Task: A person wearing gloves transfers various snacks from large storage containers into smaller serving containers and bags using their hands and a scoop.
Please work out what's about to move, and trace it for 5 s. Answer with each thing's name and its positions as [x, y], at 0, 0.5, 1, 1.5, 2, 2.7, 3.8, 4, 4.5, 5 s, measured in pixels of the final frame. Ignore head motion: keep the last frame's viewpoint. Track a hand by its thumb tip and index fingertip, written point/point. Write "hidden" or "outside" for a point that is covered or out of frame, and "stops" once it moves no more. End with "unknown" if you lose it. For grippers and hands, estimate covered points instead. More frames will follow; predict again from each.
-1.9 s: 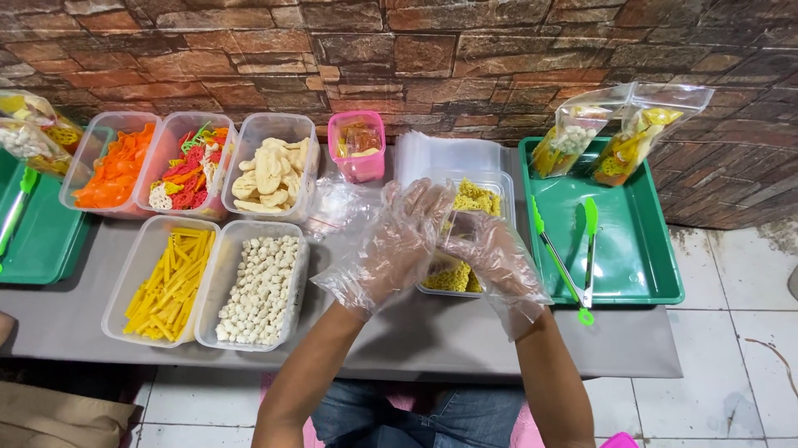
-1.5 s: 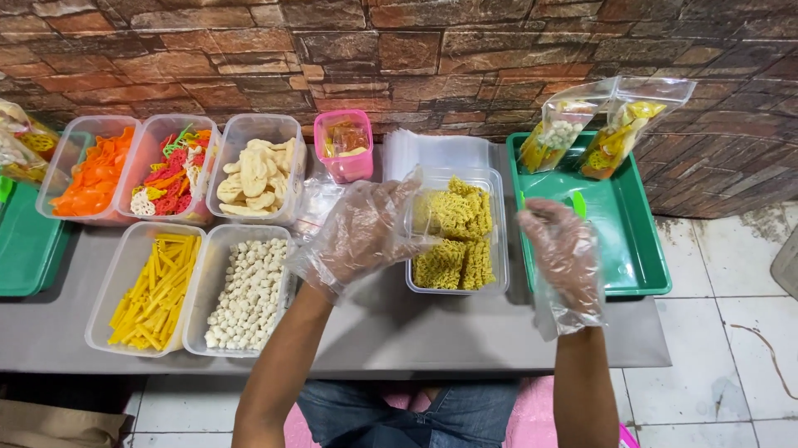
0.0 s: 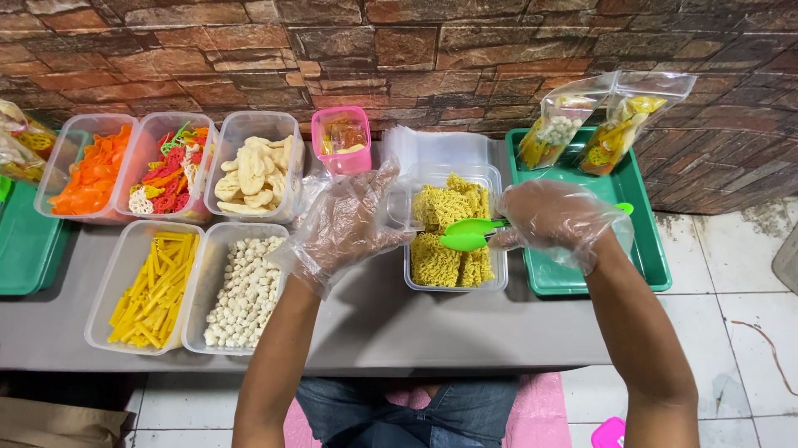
green-tipped metal tongs: [505, 228] [518, 231] [520, 228] [538, 202] [515, 205] [492, 209] [487, 214] [488, 219] [475, 226] [470, 225]
clear zip bag: [380, 213] [383, 214] [382, 214] [387, 220] [381, 223] [382, 227] stops
dry noodle block: [475, 265] [474, 265] [469, 257] [460, 213] [444, 216] [427, 222] [426, 216] [426, 217] [422, 220] [411, 222]
left hand: [346, 178]/[386, 168] [352, 178]/[392, 170] [349, 178]/[390, 172] [365, 184]/[409, 180] [416, 263]/[408, 184] [428, 263]/[419, 193] [431, 257]/[417, 179] [437, 260]/[420, 182] [440, 262]/[419, 187] [428, 259]/[409, 189]
right hand: [495, 243]/[512, 224] [503, 252]/[519, 235] [514, 239]/[523, 235] [536, 207]/[542, 221] [514, 208]/[522, 218] [487, 209]/[495, 216] [484, 216]/[495, 225] [480, 220]/[489, 228] [463, 223]/[479, 223] [457, 223]/[469, 220]

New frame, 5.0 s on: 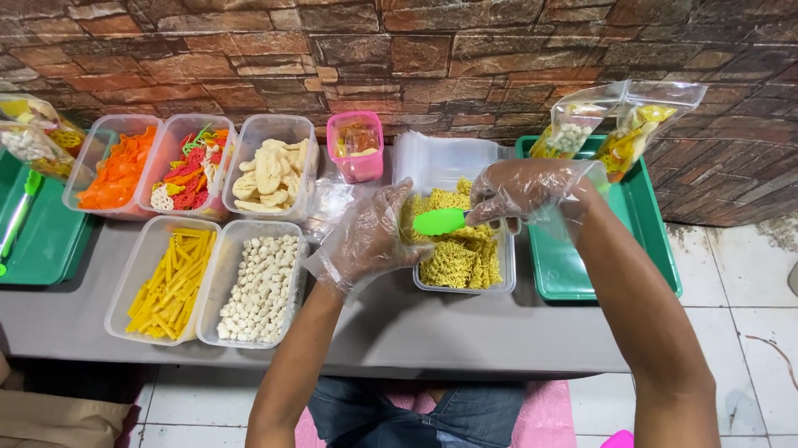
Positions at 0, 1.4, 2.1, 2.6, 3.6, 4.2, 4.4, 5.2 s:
green-tipped metal tongs: [480, 215] [485, 212] [476, 211] [473, 223] [470, 214] [461, 222] [454, 215] [445, 225]
dry noodle block: [421, 220] [424, 212] [417, 216] [413, 224] [413, 217] [402, 230] [398, 221] [396, 236]
left hand: [438, 256]/[420, 187] [384, 189]/[413, 175] [387, 185]/[423, 173] [404, 193]/[439, 180] [403, 209]/[399, 185] [392, 198]/[386, 191] [397, 198]/[391, 192] [396, 197]/[399, 179]
right hand: [466, 221]/[478, 218] [466, 207]/[487, 212] [460, 214]/[475, 217] [441, 225]/[478, 218] [455, 216]/[471, 209] [448, 220]/[462, 223] [445, 217]/[454, 215] [439, 234]/[456, 233]

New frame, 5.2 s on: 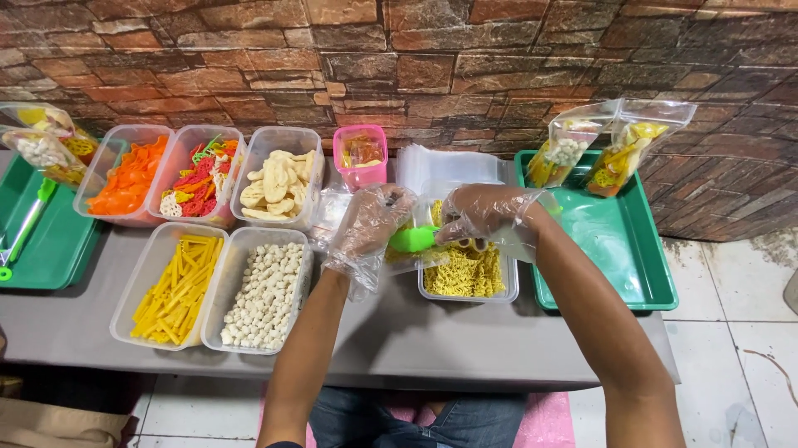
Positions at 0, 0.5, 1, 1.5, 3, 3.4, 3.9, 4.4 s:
green-tipped metal tongs: [450, 233] [488, 209] [591, 218] [571, 251] stops
clear zip bag: [399, 238] [389, 239] [374, 221] [384, 215] [396, 196] [395, 200] [446, 166] [542, 146]
dry noodle block: [400, 245] [392, 245] [375, 228] [386, 225] [392, 213] [397, 216] [426, 190] [523, 164]
clear container of dry noodles: [466, 244] [466, 244] [466, 244] [466, 244] [466, 244] [466, 244] [466, 244] [440, 245]
left hand: [400, 208]/[404, 192] [394, 201]/[393, 188] [352, 181]/[359, 191] [365, 169]/[369, 175] [412, 219]/[384, 186] [396, 231]/[374, 183] [411, 275]/[398, 265] [408, 306]/[407, 304]
right hand: [442, 244]/[458, 244] [473, 215]/[482, 203] [562, 223]/[586, 223] [543, 249]/[600, 245] [404, 212]/[416, 167] [423, 198]/[422, 199] [487, 169]/[485, 175] [591, 160]/[588, 153]

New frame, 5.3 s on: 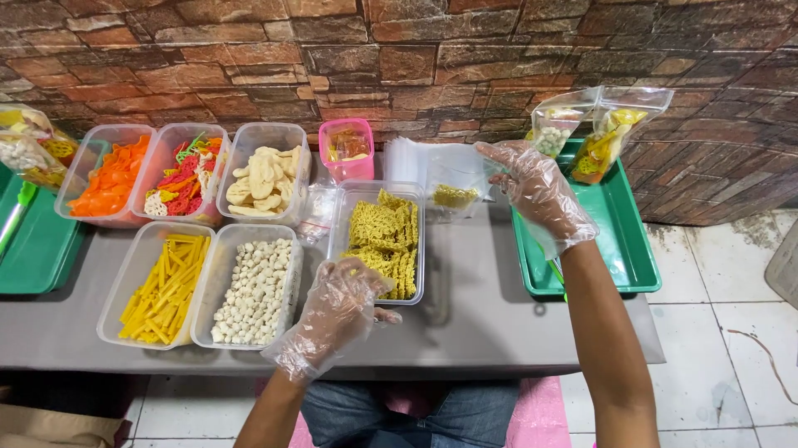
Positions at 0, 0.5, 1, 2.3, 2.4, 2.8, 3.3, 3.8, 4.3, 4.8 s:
clear container of dry noodles: [380, 243] [378, 244] [377, 246] [56, 221] [17, 230] [1, 263] [24, 284] [49, 291] [50, 293] [34, 290]
left hand: [367, 297]/[362, 299] [377, 267]/[372, 268] [404, 187]/[399, 189] [147, 141]/[100, 147] [79, 158]/[62, 149] [55, 185]/[53, 171] [97, 217]/[85, 213] [134, 226]/[117, 231] [104, 228]/[101, 226] [127, 231]/[117, 223]
right hand: [498, 168]/[479, 141] [468, 209]/[470, 205] [424, 233]/[416, 243] [420, 235]/[414, 241] [419, 235]/[414, 241] [415, 234]/[412, 238] [414, 240]/[411, 242] [414, 240]/[412, 243] [413, 243]/[415, 244] [415, 242]/[418, 240]

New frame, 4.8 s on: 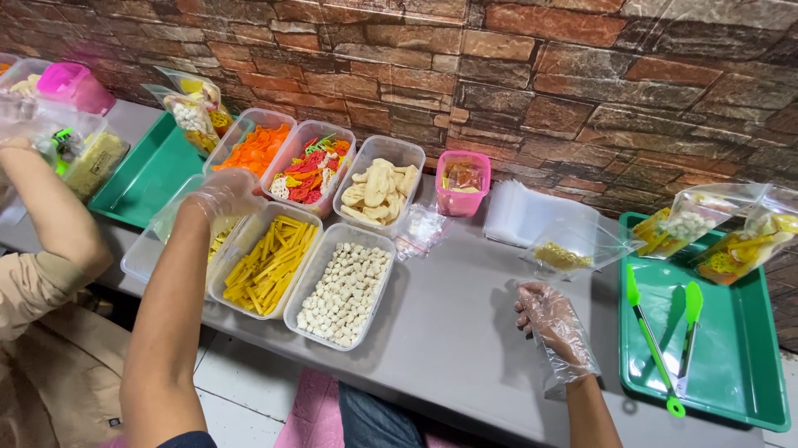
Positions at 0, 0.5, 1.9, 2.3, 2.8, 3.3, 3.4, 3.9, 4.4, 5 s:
clear zip bag: [575, 245] [575, 245] [575, 245] [575, 245] [575, 245] [575, 245] [575, 245] [575, 245] [586, 203] [515, 219]
dry noodle block: [561, 258] [561, 258] [561, 258] [561, 258] [561, 258] [561, 258] [561, 258] [561, 258] [580, 212] [508, 250]
clear container of orange crackers: [252, 149] [254, 147] [240, 112] [341, 152] [486, 291] [530, 338] [550, 333] stops
left hand: [266, 206]/[257, 196] [264, 180]/[250, 186] [251, 160]/[250, 168] [345, 225]/[341, 233] [476, 362]/[490, 353] [553, 418]/[572, 408] [572, 417]/[581, 413] [593, 304]/[539, 229] [672, 250]/[593, 162] [587, 219]/[562, 160]
right hand: [521, 291]/[520, 288] [521, 292]/[521, 288] [521, 290]/[520, 289] [517, 287]/[512, 273] [538, 309]/[531, 282] [581, 333]/[563, 306] [600, 327]/[580, 298] [622, 296]/[638, 276] [637, 228]/[636, 222] [580, 249]/[576, 227]

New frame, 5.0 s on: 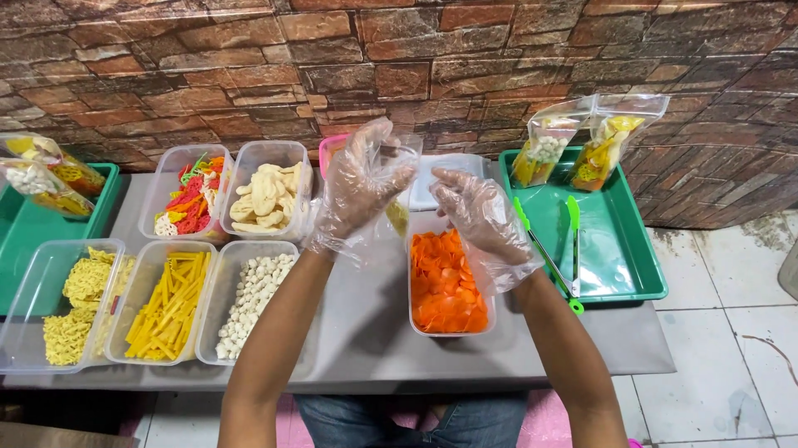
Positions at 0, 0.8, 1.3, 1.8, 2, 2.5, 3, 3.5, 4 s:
clear zip bag: [389, 187] [401, 221] [366, 225] [370, 227] [368, 235] [372, 242] [372, 242] [387, 232] [378, 234]
clear container of orange crackers: [449, 277] [449, 277] [449, 277] [446, 278] [446, 278] [452, 255] stops
left hand: [420, 169]/[387, 120] [427, 228]/[406, 186] [404, 222]/[384, 188] [407, 248]/[385, 201] [400, 258]/[389, 207] [395, 286]/[395, 218] [398, 284]/[390, 218] [429, 262]/[414, 198] [419, 289]/[409, 195]
right hand: [432, 198]/[428, 178] [438, 206]/[435, 197] [447, 212]/[443, 211] [469, 255]/[471, 255] [472, 251]/[475, 249] [474, 226]/[475, 230] [478, 227]/[474, 226] [475, 228]/[471, 227] [468, 222]/[469, 222]

